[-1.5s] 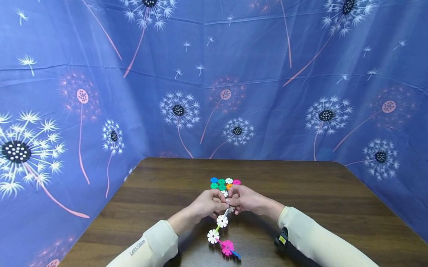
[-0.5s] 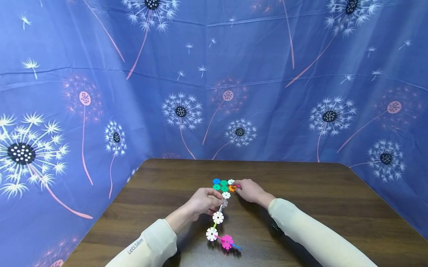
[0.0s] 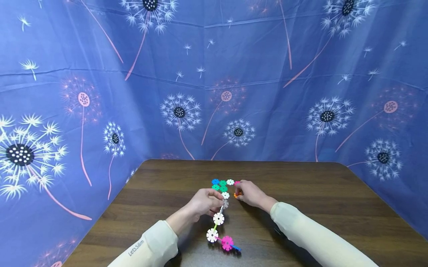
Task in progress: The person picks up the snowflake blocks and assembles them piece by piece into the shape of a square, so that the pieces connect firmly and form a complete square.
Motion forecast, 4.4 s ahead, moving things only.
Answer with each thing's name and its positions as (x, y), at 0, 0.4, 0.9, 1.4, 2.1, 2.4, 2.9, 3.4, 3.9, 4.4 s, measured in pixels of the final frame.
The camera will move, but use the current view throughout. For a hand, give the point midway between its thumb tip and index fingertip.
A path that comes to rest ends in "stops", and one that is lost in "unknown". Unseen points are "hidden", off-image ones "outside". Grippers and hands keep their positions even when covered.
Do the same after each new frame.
orange snowflake block: (236, 195) (241, 201) (232, 199) (228, 200) (227, 200) (227, 199) (229, 199) (226, 200) (223, 203) (223, 203)
right hand: (241, 198) (245, 204) (236, 203) (232, 203) (232, 204) (233, 204) (233, 203) (232, 204) (241, 187) (241, 186)

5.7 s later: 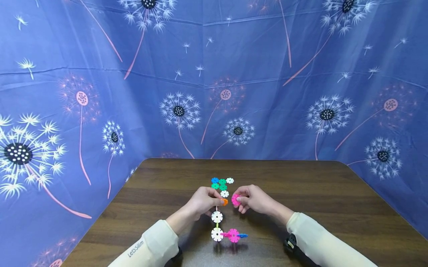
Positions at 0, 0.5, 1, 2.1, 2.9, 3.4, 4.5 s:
multicolored snowflake block chain: (217, 217) (217, 215) (216, 216) (218, 221) (220, 225) (211, 217) (212, 220)
pink snowflake block: (236, 200) (232, 199) (230, 200) (230, 204) (229, 205) (224, 201) (225, 203)
white snowflake block: (230, 180) (230, 180) (230, 180) (230, 180) (230, 180) (230, 180) (239, 188)
right hand: (239, 202) (235, 199) (234, 201) (233, 205) (232, 203) (236, 191) (245, 189)

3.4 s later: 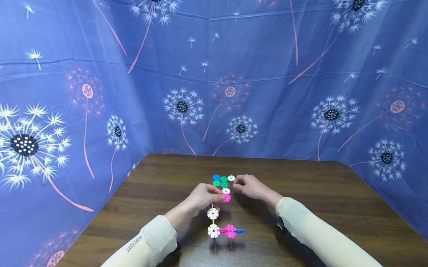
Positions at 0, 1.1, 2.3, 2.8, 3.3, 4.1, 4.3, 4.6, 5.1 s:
multicolored snowflake block chain: (213, 214) (213, 217) (214, 208) (213, 207) stops
white snowflake block: (231, 178) (241, 186) (235, 192) (234, 191) (233, 193) (233, 194) (231, 191) stops
white snowflake block: (226, 191) (226, 191) (226, 191) (226, 191) (226, 191) (226, 191) (228, 193) (232, 196) (237, 201)
left hand: (229, 200) (231, 202) (231, 194) (229, 193) (229, 195) (230, 196) (227, 194) stops
right hand: (238, 189) (246, 187) (238, 194) (237, 195) (236, 196) (236, 198) (237, 198) (235, 196) (241, 204)

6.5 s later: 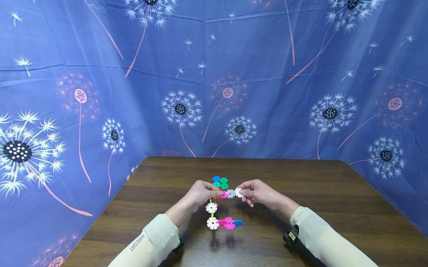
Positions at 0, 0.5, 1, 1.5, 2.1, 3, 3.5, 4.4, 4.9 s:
multicolored snowflake block chain: (211, 208) (213, 206) (212, 209) (222, 224) (226, 234) (226, 231) (226, 231) (229, 227) (229, 228)
orange snowflake block: hidden hidden hidden (219, 206) (213, 219) (212, 217) stops
pink snowflake block: (224, 195) (224, 193) (225, 195) (225, 202) (216, 211) (215, 208) stops
white snowflake block: (230, 194) (231, 192) (231, 194) (230, 198) (219, 203) stops
white snowflake block: (239, 193) (238, 192) (236, 193) (236, 194) (222, 196) stops
green snowflake block: (224, 186) (224, 186) (224, 186) (224, 186) (229, 191) (236, 196) (237, 197) (227, 194) (224, 195)
right hand: (242, 195) (241, 193) (239, 195) (235, 193) (225, 189) (241, 198) (242, 199) (230, 196) (228, 198)

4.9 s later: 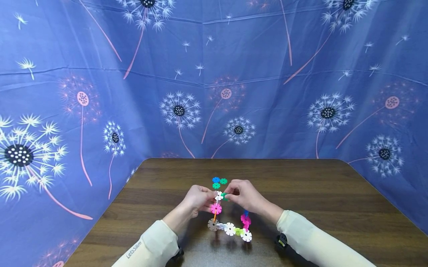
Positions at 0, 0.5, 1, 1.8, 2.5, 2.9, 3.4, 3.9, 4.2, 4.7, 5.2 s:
orange snowflake block: (215, 217) (213, 216) (210, 215) (212, 216) (213, 216) (214, 215) (215, 216) (215, 219) (216, 218) (214, 222) (209, 224)
pink snowflake block: (216, 208) (215, 207) (211, 207) (214, 207) (215, 207) (215, 206) (216, 207) (217, 210) (217, 209) (215, 212) (209, 214)
white snowflake block: (217, 202) (216, 200) (213, 199) (216, 200) (216, 201) (217, 199) (218, 200) (218, 202) (217, 201) (213, 204) (208, 208)
green snowflake block: (223, 181) (223, 181) (223, 181) (239, 195) (238, 191) (234, 194) (233, 195) (233, 198) (232, 194) (230, 198) (223, 198)
left hand: (222, 197) (221, 195) (219, 195) (221, 196) (221, 195) (222, 194) (223, 195) (224, 197) (224, 193) (232, 197) (226, 197)
right hand: (228, 199) (227, 191) (231, 186) (244, 198) (239, 192) (236, 193) (235, 195) (235, 198) (233, 194) (232, 195) (224, 193)

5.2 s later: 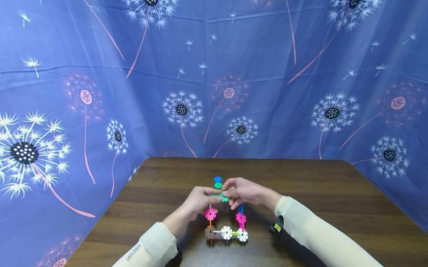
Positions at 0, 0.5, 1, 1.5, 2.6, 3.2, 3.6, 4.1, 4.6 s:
multicolored snowflake block chain: (227, 233) (222, 226) (227, 225) (231, 226) (231, 225) (231, 227) (231, 228) (232, 229) (224, 228)
green snowflake block: (225, 197) (218, 192) (222, 191) (226, 191) stops
green snowflake block: (218, 185) (219, 185) (234, 193) (245, 200) (234, 191) (234, 190) (234, 191) (233, 194) (230, 192)
left hand: (227, 197) (219, 192) (224, 192) (228, 193) (228, 193) (228, 195) (228, 196) (230, 198) (231, 194)
right hand: (226, 193) (230, 188) (241, 197) (249, 203) (237, 192) (236, 195) (237, 195) (236, 198) (233, 195)

